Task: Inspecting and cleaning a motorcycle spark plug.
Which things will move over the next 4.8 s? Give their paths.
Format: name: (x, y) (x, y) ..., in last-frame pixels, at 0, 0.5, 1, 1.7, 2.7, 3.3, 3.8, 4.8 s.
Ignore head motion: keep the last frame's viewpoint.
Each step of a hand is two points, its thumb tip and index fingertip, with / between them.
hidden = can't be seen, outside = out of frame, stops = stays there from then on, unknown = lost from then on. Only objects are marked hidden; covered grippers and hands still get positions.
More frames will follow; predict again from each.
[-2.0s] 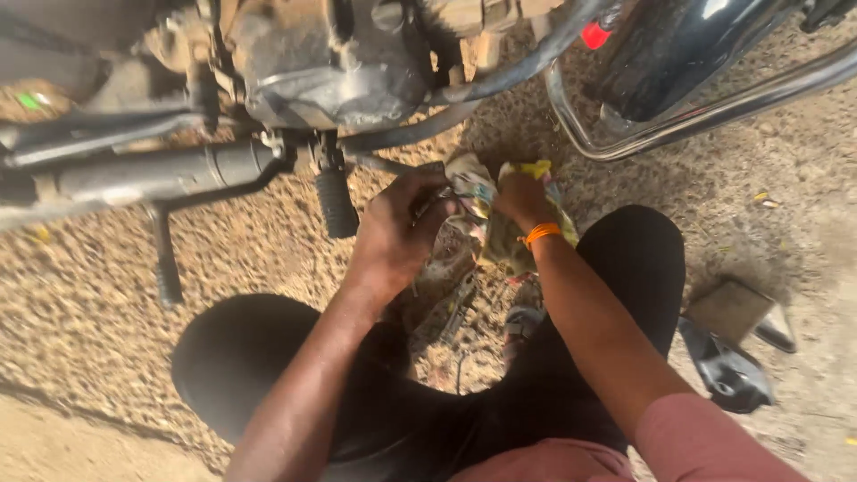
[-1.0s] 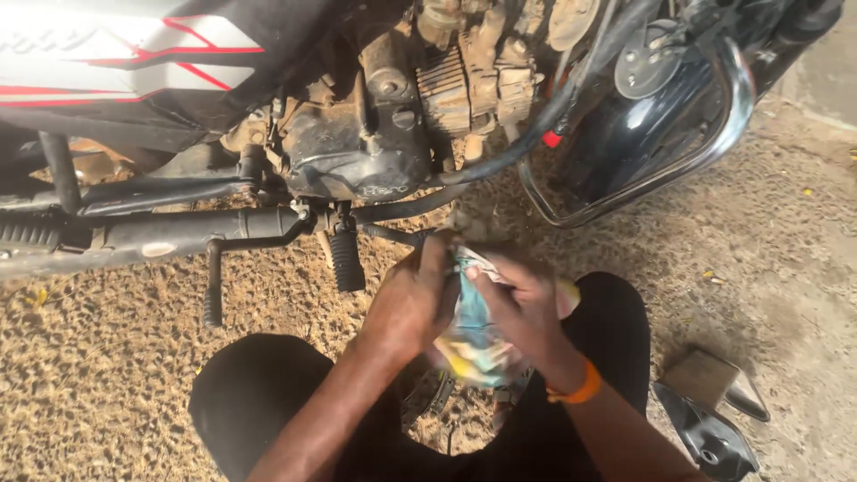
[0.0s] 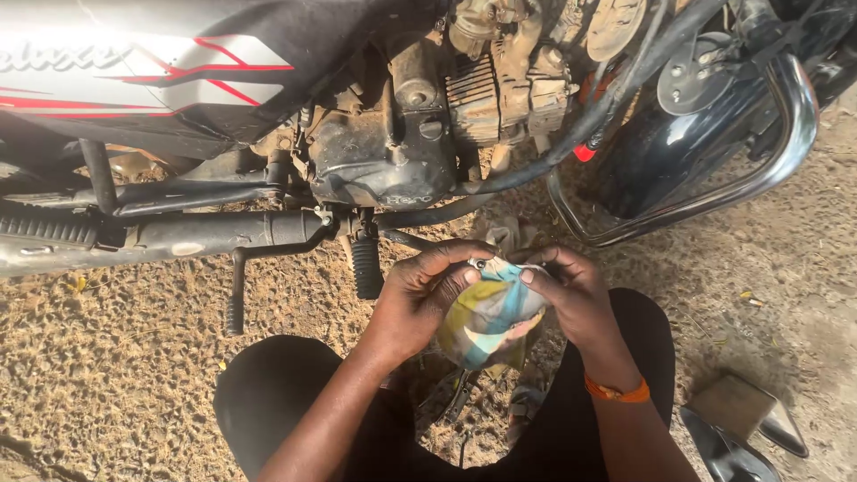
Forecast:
spark plug: (477, 264) (482, 267) (477, 274) hidden hidden (497, 293) stops
multicoloured striped rag: (493, 312) (490, 311) (497, 307) (500, 296) (510, 315) (508, 310) (524, 289) (516, 314)
left hand: (474, 276)/(488, 256) (482, 286)/(484, 257) (488, 291)/(484, 262) (481, 301)/(484, 279) (494, 306)/(506, 285) (494, 315)/(500, 293) (497, 308)/(502, 281) (498, 314)/(504, 279)
right hand: (527, 275)/(526, 268) (526, 262)/(540, 264) (523, 278)/(531, 273) (496, 268)/(502, 269) (504, 295)/(502, 277) (554, 240)/(553, 225) (566, 271)/(562, 251) (532, 252)/(539, 254)

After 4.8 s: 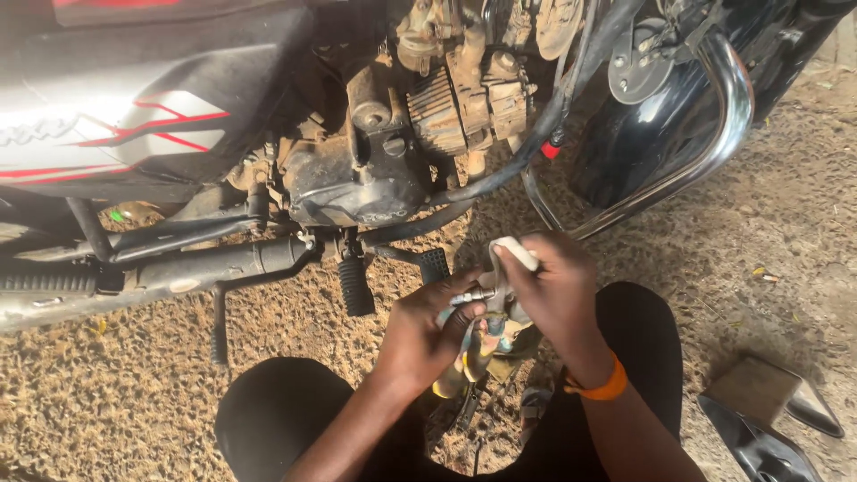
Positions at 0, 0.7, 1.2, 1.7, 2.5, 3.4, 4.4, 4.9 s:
multicoloured striped rag: (495, 311) (503, 314) (476, 339) (496, 320) (489, 330) (457, 327) (479, 350) (478, 338)
left hand: (476, 312)/(479, 277) (474, 300)/(483, 291) (467, 314)/(467, 275) (468, 297)/(477, 313) (465, 313)/(479, 296) (478, 381)/(493, 350) (474, 319)/(475, 288) (484, 325)/(470, 300)
right hand: (506, 248)/(514, 249) (536, 266)/(529, 256) (493, 295)/(488, 276) (502, 298)/(501, 282) (500, 288)/(502, 281) (463, 311)/(460, 300) (477, 296)/(473, 282) (487, 312)/(482, 300)

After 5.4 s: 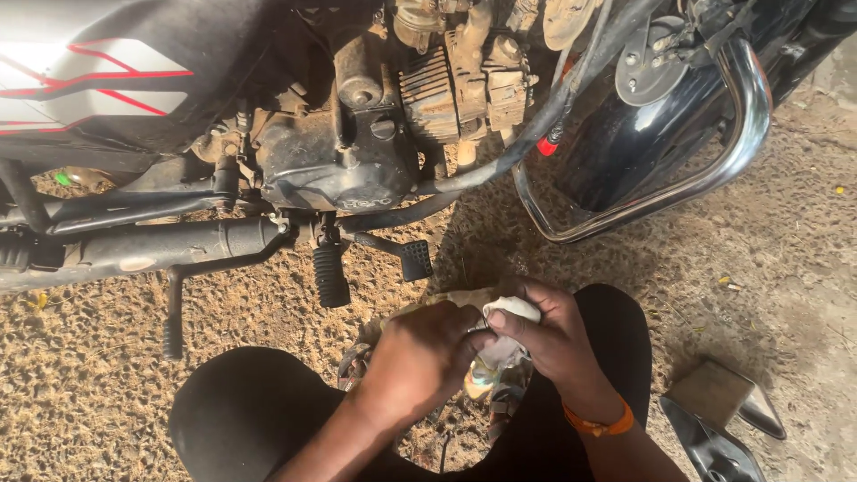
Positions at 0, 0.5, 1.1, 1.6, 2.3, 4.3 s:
spark plug: (478, 319) (487, 325) (466, 310) (452, 289) (456, 294) hidden
multicoloured striped rag: (498, 348) (495, 351) (497, 330) (480, 352) (457, 336) (457, 336)
left hand: (480, 340)/(467, 334) (492, 330)/(480, 333) (479, 323)/(473, 307) (462, 304)/(468, 283) (466, 315)/(480, 288) (438, 237)/(438, 227)
right hand: (494, 319)/(494, 315) (500, 314)/(497, 312) (519, 285)/(514, 283) (474, 348)/(481, 336) (475, 315)/(474, 296) unknown

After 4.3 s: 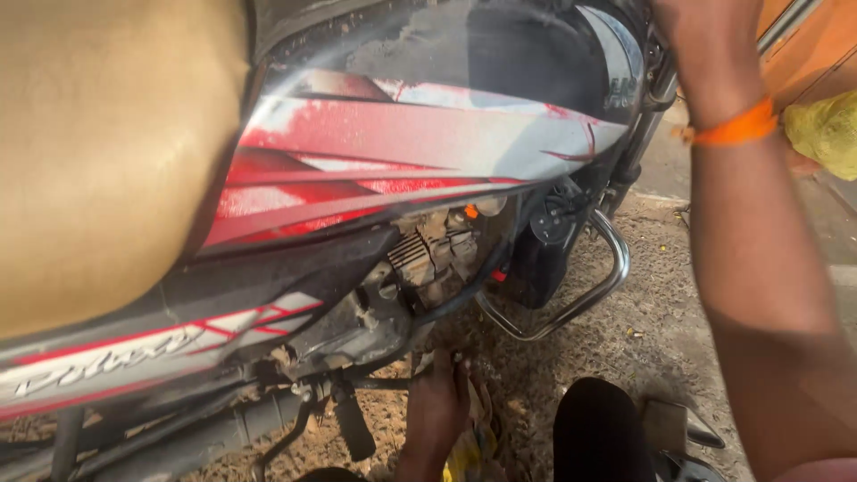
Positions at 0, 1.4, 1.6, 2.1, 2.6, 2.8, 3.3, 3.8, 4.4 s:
spark plug: hidden (495, 329) (491, 328) (487, 329) (487, 287) (473, 269) (464, 287) (456, 267) (457, 267)
red spark plug cap: (498, 276) (501, 318) (499, 316) (491, 317) (497, 287) (482, 271) (478, 285) (469, 272) (472, 272)
kick-start lever: (273, 453) (273, 453) (273, 453) (273, 453) (273, 453) (273, 453) (273, 453) (273, 453) (296, 451)
left hand: (463, 363)/(456, 353) (473, 331)/(463, 323) (475, 334)/(469, 331) (474, 327)/(472, 331) (454, 317)/(433, 306) (446, 323)/(432, 314) (417, 318)/(406, 314) (366, 334)/(353, 332) (315, 439)/(275, 457)
right hand: outside (516, 309)/(496, 296) (510, 313)/(494, 296) (499, 314)/(483, 301) (499, 283)/(497, 283) (487, 268)/(487, 271) (478, 276)/(477, 271) (473, 271)/(477, 259) (474, 273)/(476, 266)

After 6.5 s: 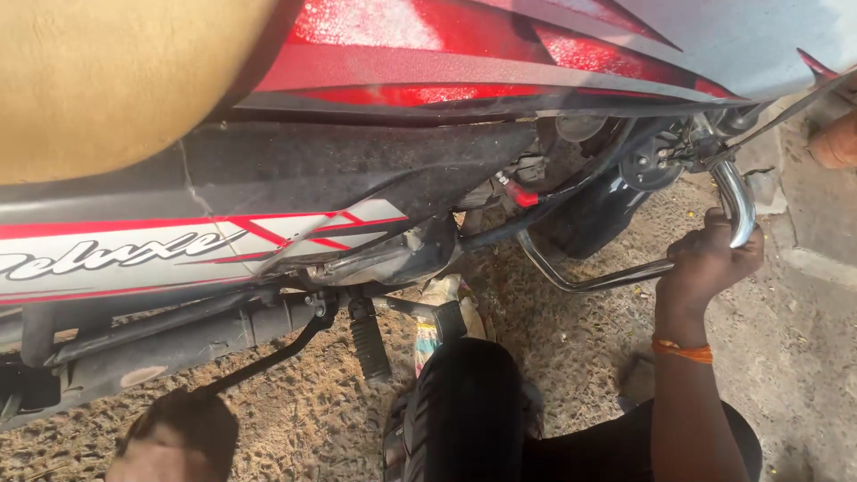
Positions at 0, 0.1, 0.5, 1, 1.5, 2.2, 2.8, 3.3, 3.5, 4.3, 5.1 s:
spark plug: (502, 178) (502, 178) (502, 178) (502, 178) (502, 178) (502, 178) (502, 178) (502, 178) (502, 178) (471, 172) (502, 158)
red spark plug cap: (522, 195) (522, 195) (522, 195) (522, 195) (522, 195) (522, 195) (522, 195) (522, 195) (522, 195) (496, 185) (524, 177)
kick-start lever: (230, 380) (255, 371) (335, 341) (225, 385) (233, 379) (236, 381) (237, 377) (241, 377) (242, 378) (237, 381) (232, 361)
right hand: (715, 213)/(718, 220) (714, 214)/(716, 221) (719, 208)/(719, 219) (703, 197)/(807, 147) (587, 151)/(572, 99) (594, 279)/(518, 191) (526, 99)/(492, 82) (491, 145)/(499, 152) (516, 130)/(521, 154) (505, 146)/(492, 140) (519, 143)/(511, 135)

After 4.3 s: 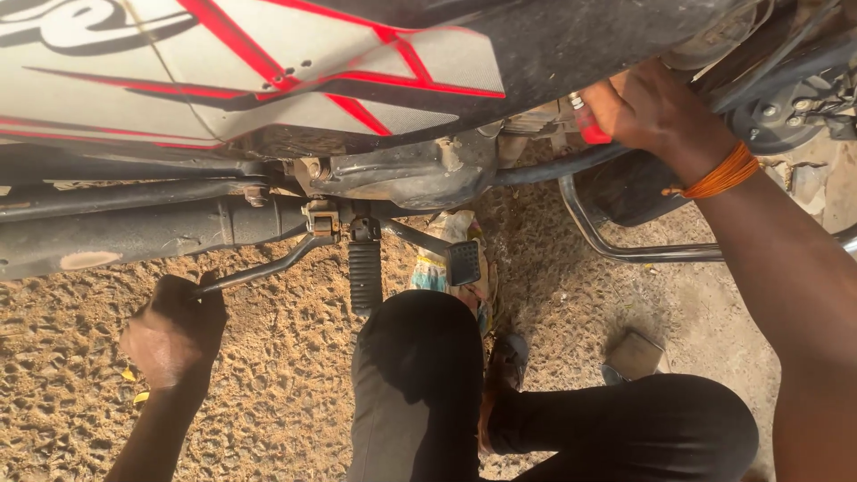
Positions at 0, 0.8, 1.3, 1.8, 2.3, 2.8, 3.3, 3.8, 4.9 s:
spark plug: (576, 100) (600, 97) (586, 105) (575, 111) (555, 99) (555, 99) (555, 99) (555, 99) (575, 212)
red spark plug cap: (592, 127) (615, 128) (586, 138) (588, 138) (570, 130) (570, 130) (570, 130) (570, 130) (621, 217)
kick-start lever: (228, 281) (227, 260) (316, 272) (236, 278) (310, 256) (395, 246) (445, 211) (485, 183) (485, 183)
left hand: (208, 277)/(197, 302) (161, 247)/(157, 301) (295, 286)/(294, 301) (87, 311)/(95, 348) (302, 282)/(304, 301) (459, 282)/(417, 252) (542, 245)/(527, 127) (583, 237)/(582, 188) (637, 242)/(626, 220)
right hand: (595, 87)/(583, 74) (609, 87)/(604, 76) (604, 107)/(605, 100) (585, 106)/(584, 91) (569, 86)/(571, 70) (693, 156)/(636, 143) (693, 241)/(641, 255) (596, 164)/(590, 164) (673, 215)/(639, 202)

